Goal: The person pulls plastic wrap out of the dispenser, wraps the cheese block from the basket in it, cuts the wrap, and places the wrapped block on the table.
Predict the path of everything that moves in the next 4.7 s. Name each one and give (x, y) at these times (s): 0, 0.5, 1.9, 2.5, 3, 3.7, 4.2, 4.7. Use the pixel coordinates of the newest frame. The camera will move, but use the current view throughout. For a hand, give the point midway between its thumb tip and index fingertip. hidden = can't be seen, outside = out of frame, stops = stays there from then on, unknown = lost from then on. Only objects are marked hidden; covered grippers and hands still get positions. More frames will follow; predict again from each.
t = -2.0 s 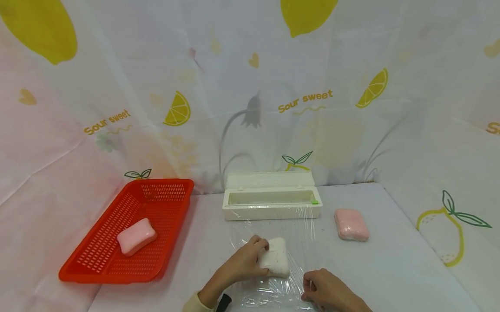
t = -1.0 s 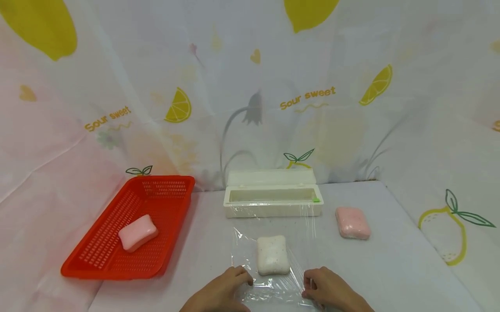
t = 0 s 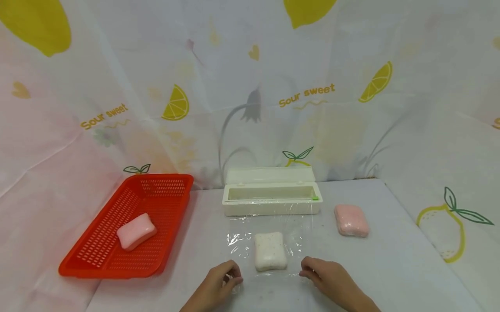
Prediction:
white cheese block: (270, 251) (270, 251) (270, 247) (270, 239) (269, 227) (270, 217) stops
clear plastic wrap sheet: (271, 244) (272, 240) (271, 241) (271, 233) (271, 224) (271, 215) stops
left hand: (237, 281) (237, 255) (255, 265) (256, 248) (256, 228) (254, 209) stops
right hand: (298, 276) (295, 251) (278, 264) (278, 244) (275, 224) (275, 209) (278, 208) (307, 197)

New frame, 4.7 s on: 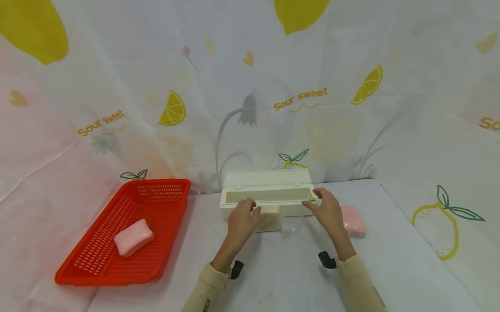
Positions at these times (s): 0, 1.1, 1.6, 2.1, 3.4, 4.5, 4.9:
green slide cutter: (312, 200) (312, 200) (312, 200) (312, 200) (223, 204) hidden hidden
left hand: (254, 209) (284, 200) (306, 199) (310, 200) (221, 205) (231, 210) (235, 215)
right hand: (303, 198) (305, 198) (306, 199) (306, 200) (305, 200) (299, 204) (295, 207)

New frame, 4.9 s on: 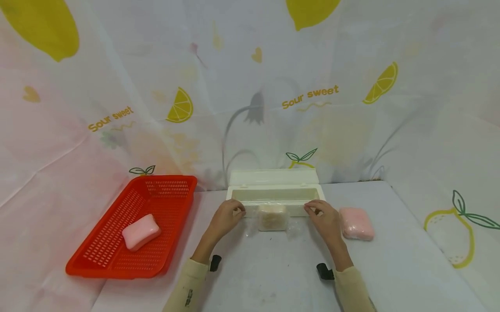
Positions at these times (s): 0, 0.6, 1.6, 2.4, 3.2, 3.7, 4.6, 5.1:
white cheese block: (273, 218) (273, 218) (272, 220) (274, 228) (277, 262) stops
clear plastic wrap sheet: (273, 217) (273, 218) (271, 221) (273, 230) (274, 259) (275, 267) stops
left hand: (240, 214) (247, 218) (253, 221) (255, 221) (271, 235) (277, 240) (269, 284) (268, 297)
right hand: (302, 208) (292, 217) (284, 225) (291, 235) (283, 287) (278, 294) (283, 274) (280, 291)

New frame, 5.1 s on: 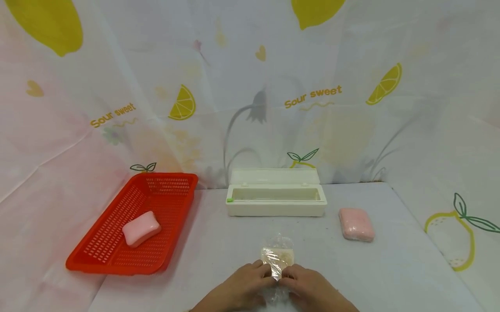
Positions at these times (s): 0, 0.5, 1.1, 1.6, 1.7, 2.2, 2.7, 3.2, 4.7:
left hand: (267, 296) (268, 299) (266, 283) (266, 273) (266, 272) (263, 267) (264, 265) (285, 283) (266, 268)
right hand: (280, 290) (278, 296) (274, 291) (276, 277) (276, 275) (277, 271) (276, 268) (293, 254) (294, 257)

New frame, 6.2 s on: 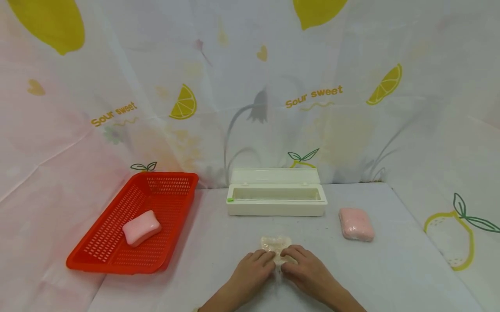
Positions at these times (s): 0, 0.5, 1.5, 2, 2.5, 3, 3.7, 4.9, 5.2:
white cheese block: (276, 252) (277, 254) (276, 254) (277, 256) (279, 257) (277, 262) (277, 261) (340, 222) (377, 213)
clear plastic wrap sheet: (276, 252) (277, 254) (276, 254) (277, 256) (279, 257) (277, 262) (277, 261) (340, 222) (377, 213)
left hand: (268, 271) (268, 262) (272, 264) (267, 266) (268, 258) (262, 247) (268, 258) (265, 251) (263, 252)
right hand: (279, 275) (279, 263) (275, 261) (281, 266) (281, 257) (281, 249) (277, 260) (343, 227) (382, 219)

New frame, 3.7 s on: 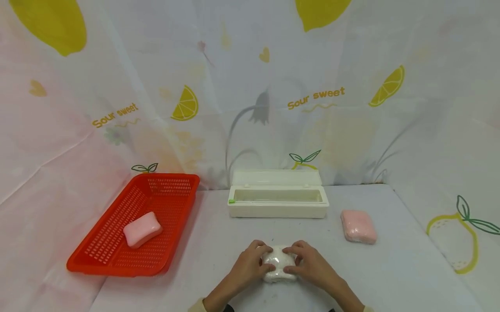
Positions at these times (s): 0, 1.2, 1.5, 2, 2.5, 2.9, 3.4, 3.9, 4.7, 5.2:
white cheese block: (279, 263) (343, 225) (380, 216) (389, 227) (390, 229) stops
clear plastic wrap sheet: (279, 263) (343, 225) (380, 216) (389, 227) (390, 229) stops
left hand: (270, 260) (266, 254) (264, 254) (262, 257) (257, 250) (237, 213) (240, 200) (239, 203) (237, 194) (236, 185)
right hand: (279, 262) (345, 229) (384, 221) (394, 229) (394, 231) (361, 208) (321, 200) (306, 200) (308, 193) (310, 184)

